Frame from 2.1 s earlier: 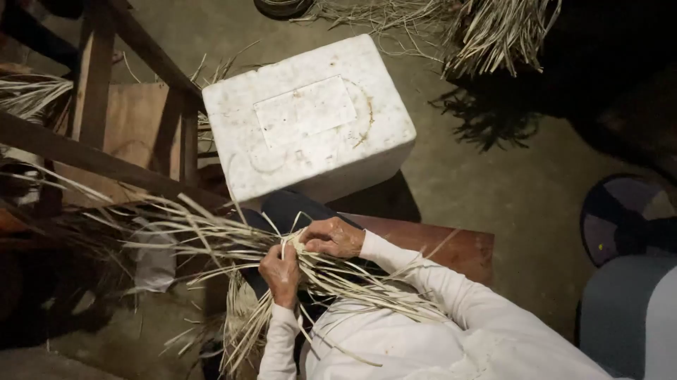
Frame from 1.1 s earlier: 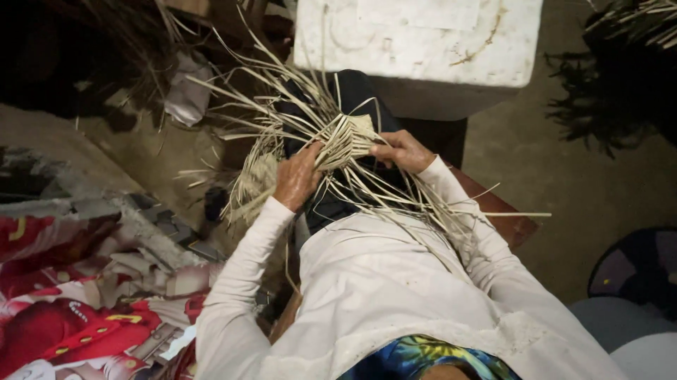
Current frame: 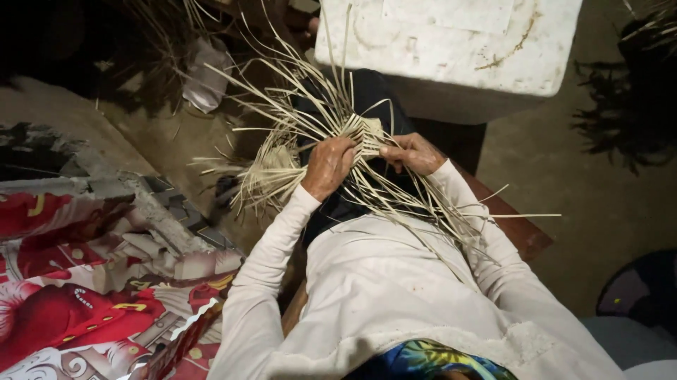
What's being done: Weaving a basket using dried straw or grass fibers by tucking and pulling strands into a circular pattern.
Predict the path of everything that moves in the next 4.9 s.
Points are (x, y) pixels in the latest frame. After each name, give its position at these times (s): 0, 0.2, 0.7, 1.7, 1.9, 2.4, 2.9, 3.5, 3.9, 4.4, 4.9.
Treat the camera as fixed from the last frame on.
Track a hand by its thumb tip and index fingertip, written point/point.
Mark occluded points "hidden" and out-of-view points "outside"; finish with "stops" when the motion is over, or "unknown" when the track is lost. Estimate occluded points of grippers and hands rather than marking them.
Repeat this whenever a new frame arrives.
partly woven straw basket: (362, 138) (363, 135) (358, 131) (376, 129) (372, 130) (371, 130) (372, 131) (371, 131) (369, 127) (375, 127) (364, 125)
left hand: (356, 151)/(357, 147) (365, 150)/(363, 143) (351, 149)/(350, 146) (366, 145)/(365, 144) (364, 145)/(366, 144) (365, 145)/(368, 144) (369, 147)/(372, 145) (371, 147)/(374, 146) (367, 145)/(372, 143) (372, 142)/(370, 148) (364, 143)/(359, 139)
right hand: (378, 151)/(388, 163) (378, 150)/(388, 161) (459, 174)/(464, 162) (402, 152)/(398, 146) (393, 150)/(394, 149) (385, 152)/(389, 150) (379, 157)/(388, 151) (378, 158)/(387, 157) (379, 141)/(388, 149) (403, 120)/(401, 126) (373, 148)/(374, 139)

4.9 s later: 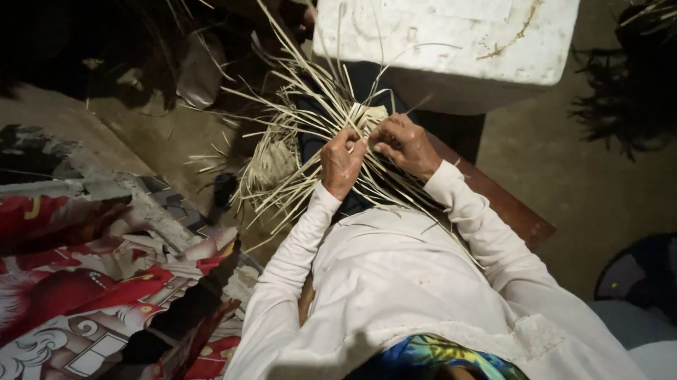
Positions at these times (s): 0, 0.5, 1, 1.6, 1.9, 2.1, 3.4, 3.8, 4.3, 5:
left hand: (364, 141)/(359, 137) (365, 143)/(355, 143) (363, 150)/(360, 150) (370, 148)/(371, 142) (371, 146)/(372, 148) (375, 143)/(374, 146) (364, 142)/(362, 146) (364, 142)/(361, 149) (365, 140)/(361, 145) (366, 141)/(366, 143)
right hand: (374, 146)/(375, 137) (373, 145)/(377, 141) (377, 146)/(373, 142) (378, 162)/(383, 155) (384, 149)/(386, 146) (384, 147)/(386, 152) (382, 139)/(372, 130) (384, 142)/(373, 132) (376, 149)/(378, 136) (371, 136)/(370, 129)

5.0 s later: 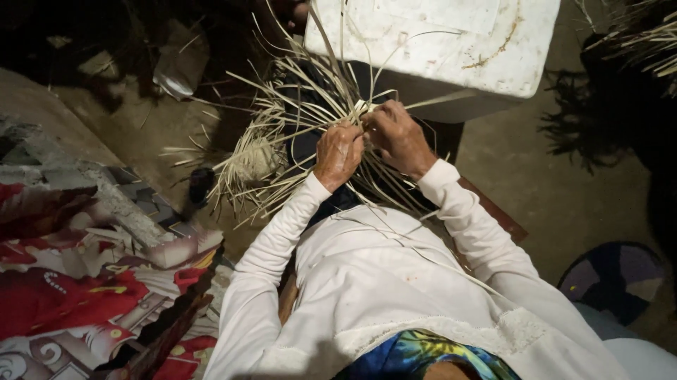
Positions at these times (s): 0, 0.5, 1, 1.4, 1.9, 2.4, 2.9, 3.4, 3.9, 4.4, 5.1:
partly woven straw basket: (362, 115) (360, 113) (354, 122) (356, 123) (362, 115) (362, 121) (362, 128) (360, 132) (361, 129) (363, 130) (374, 129)
left hand: (361, 136)/(361, 138) (358, 140)/(355, 142) (301, 168)/(300, 167) (350, 157)/(339, 146) (361, 137)/(358, 141) (355, 141)/(359, 137) (355, 146)/(356, 143) (353, 149)/(354, 150) (352, 144)/(352, 146) (358, 146)/(357, 151) (364, 144)/(366, 148)
right hand: (367, 131)/(367, 124) (358, 134)/(362, 126) (363, 128)/(366, 125) (359, 126)/(365, 121) (358, 135)/(365, 127) (384, 154)/(370, 135) (367, 155)/(369, 158) (386, 131)/(387, 140) (377, 158)/(378, 158) (371, 158)/(378, 153) (450, 139)/(420, 142)

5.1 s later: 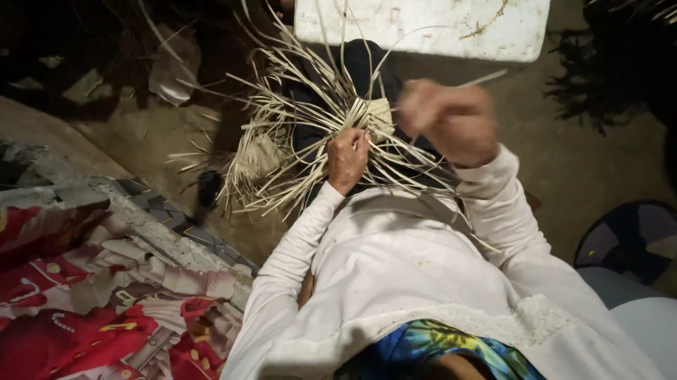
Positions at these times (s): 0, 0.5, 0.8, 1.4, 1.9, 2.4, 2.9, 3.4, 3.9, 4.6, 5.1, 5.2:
partly woven straw basket: (371, 119) (362, 115) (359, 115) (358, 113) (357, 111) (356, 113) (361, 113) (368, 119) (357, 114) (352, 115) (346, 117) (345, 118)
left hand: (363, 134)/(365, 138) (359, 131)/(358, 133) (359, 129)/(355, 133) (357, 132)/(349, 121) (353, 132)/(347, 131) (357, 132)/(353, 125) (354, 134)/(360, 128) (366, 131)/(359, 138) (355, 126)/(356, 129) (352, 130)/(353, 133) (323, 154)/(325, 152) (310, 167)/(312, 165)
right hand: (449, 123)/(418, 129) (372, 137)/(378, 139) (372, 138)/(378, 138) (369, 138)/(372, 136) (367, 130)/(362, 124) (363, 132)/(366, 124) (358, 137)/(361, 133) (411, 156)/(402, 156) (367, 136)/(363, 118) (360, 130)/(356, 117) (355, 128)/(360, 124) (356, 124)/(364, 129)

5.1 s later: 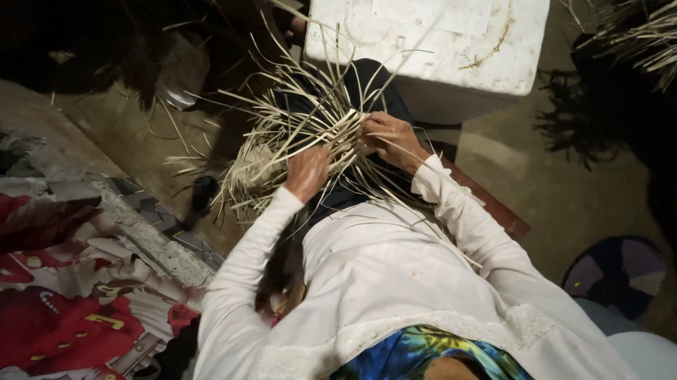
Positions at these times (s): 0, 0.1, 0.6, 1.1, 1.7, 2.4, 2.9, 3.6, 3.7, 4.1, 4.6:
partly woven straw basket: (350, 129) (349, 129) (357, 123) (361, 123) (368, 123) (366, 123) (367, 125) (366, 125) (367, 124) (364, 124) (360, 124)
left hand: (325, 163)/(326, 161) (311, 175)/(313, 173) (351, 133)/(354, 139) (346, 138)/(350, 141) (362, 139)/(358, 140) (360, 136)/(358, 140) (359, 136)/(356, 145) (360, 136)/(357, 148) (361, 136)/(357, 149) (361, 141)/(362, 147) (360, 136)/(360, 138)
right hand: (359, 138)/(364, 136) (360, 134)/(367, 140) (362, 137)/(366, 140) (378, 156)/(357, 125) (370, 151)/(381, 149) (372, 140)/(378, 142) (376, 143)/(383, 139) (374, 147)/(382, 142) (373, 146)/(382, 145) (368, 125)/(370, 134) (371, 125)/(369, 119)

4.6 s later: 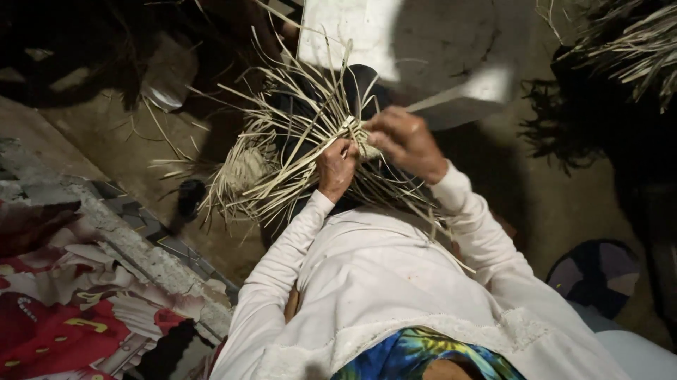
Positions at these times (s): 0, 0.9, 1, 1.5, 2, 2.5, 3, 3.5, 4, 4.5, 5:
left hand: (353, 145)/(353, 147) (354, 144)/(346, 144) (354, 145)/(344, 143) (350, 149)/(347, 148) (348, 151)/(353, 145) (356, 137)/(341, 155) (344, 144)/(342, 151) (335, 145)/(340, 147) (345, 140)/(346, 143) (347, 143)/(347, 142) (350, 144)/(351, 144)
right hand: (366, 136)/(364, 130) (368, 153)/(369, 152) (367, 150)/(368, 148) (359, 147)/(356, 140) (358, 174)/(366, 168) (387, 155)/(373, 129) (351, 142)/(352, 135) (345, 142)/(348, 139) (351, 138)/(352, 134) (352, 160)/(358, 160) (359, 157)/(370, 157)

